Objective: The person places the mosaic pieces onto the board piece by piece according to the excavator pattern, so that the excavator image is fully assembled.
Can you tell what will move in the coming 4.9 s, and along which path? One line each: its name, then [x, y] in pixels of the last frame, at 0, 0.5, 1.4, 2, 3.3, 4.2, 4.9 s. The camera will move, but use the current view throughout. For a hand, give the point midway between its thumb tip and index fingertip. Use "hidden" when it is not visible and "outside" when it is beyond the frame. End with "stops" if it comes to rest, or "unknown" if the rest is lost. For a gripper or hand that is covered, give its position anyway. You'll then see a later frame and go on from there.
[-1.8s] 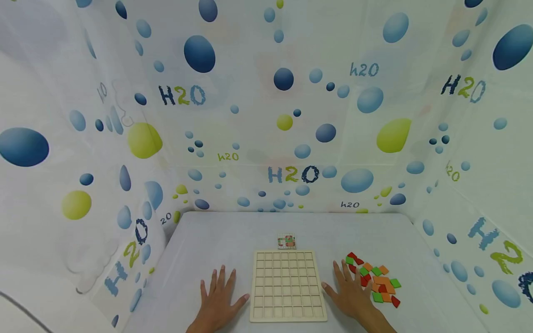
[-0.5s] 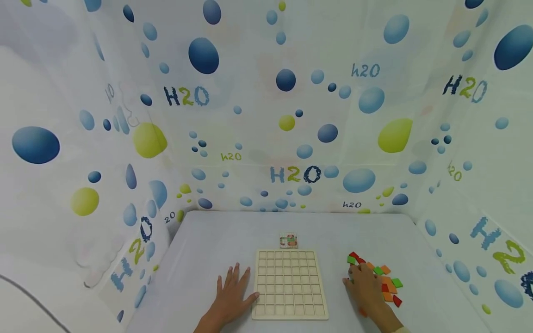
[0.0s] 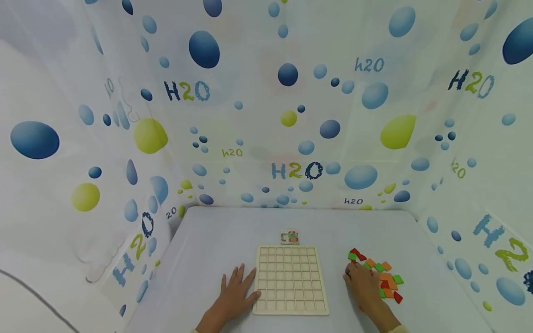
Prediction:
small dark blue mosaic piece: hidden [347, 275] [342, 269] [331, 265] [313, 265] stops
right hand: [338, 277] [336, 275] [334, 272] [323, 266] [305, 265] stops

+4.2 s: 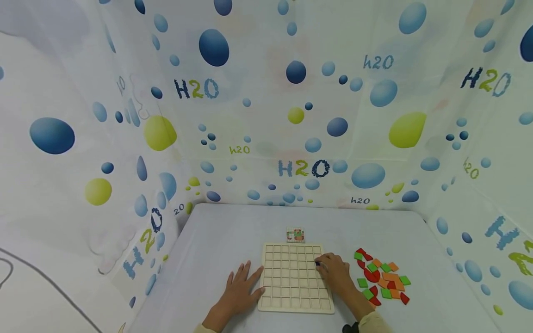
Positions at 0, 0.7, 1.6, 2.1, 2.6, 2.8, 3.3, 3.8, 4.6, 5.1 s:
green square mosaic piece: [359, 256] [359, 256] [359, 254] [358, 253] [349, 255] [344, 256] [336, 266] [325, 273] stops
right hand: [309, 264] [313, 264] [336, 255] [349, 255] [341, 256] [337, 257] [330, 267] [318, 273] [313, 276] [313, 276]

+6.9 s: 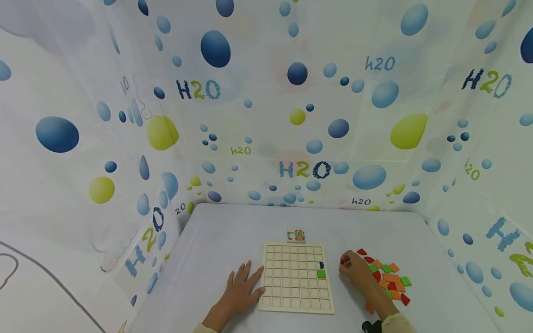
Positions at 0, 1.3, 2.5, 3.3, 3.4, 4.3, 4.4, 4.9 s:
red quarter-circle mosaic piece: [343, 261] [342, 267] [342, 272] [327, 280] [324, 282] stops
right hand: [334, 265] [335, 269] [333, 275] [317, 283] [316, 285] [313, 285] [313, 285] [325, 270]

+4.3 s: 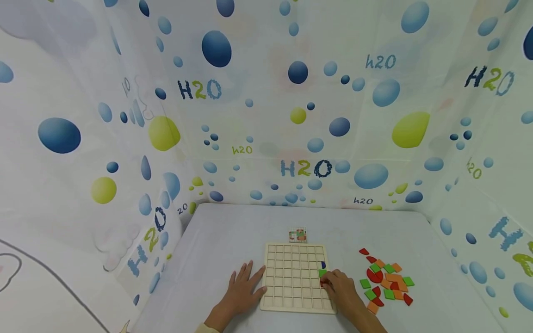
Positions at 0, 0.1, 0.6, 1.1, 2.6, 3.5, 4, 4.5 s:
red quarter-circle mosaic piece: [364, 252] [364, 252] [364, 252] [364, 252] [344, 272] [328, 289] stops
right hand: [315, 284] [315, 285] [327, 270] [359, 254] [336, 275] [318, 293] stops

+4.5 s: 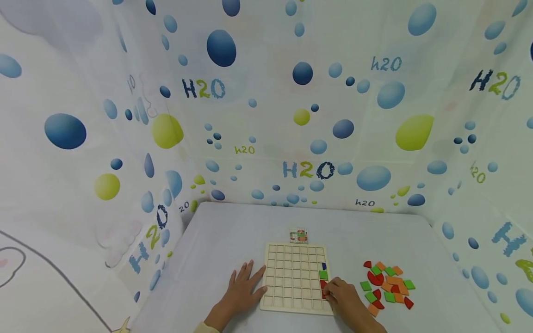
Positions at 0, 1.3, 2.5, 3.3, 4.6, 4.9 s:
red quarter-circle mosaic piece: [368, 265] [366, 264] [348, 263] [332, 253] [313, 258] [312, 258]
right hand: [318, 297] [358, 264] [340, 265] [324, 256] [307, 260] [328, 262]

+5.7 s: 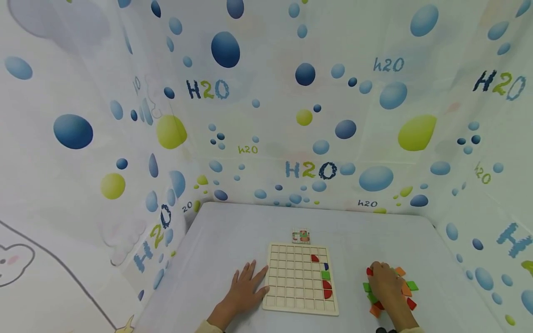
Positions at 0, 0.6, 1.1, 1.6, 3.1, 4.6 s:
red quarter-circle mosaic piece: [370, 272] [359, 268] [360, 269] [360, 269] [360, 269] hidden
green square mosaic piece: [367, 287] [367, 287] [368, 284] [358, 279] [317, 267] [316, 265]
right hand: [363, 274] [356, 272] [361, 288] [351, 281] [308, 269] [340, 281]

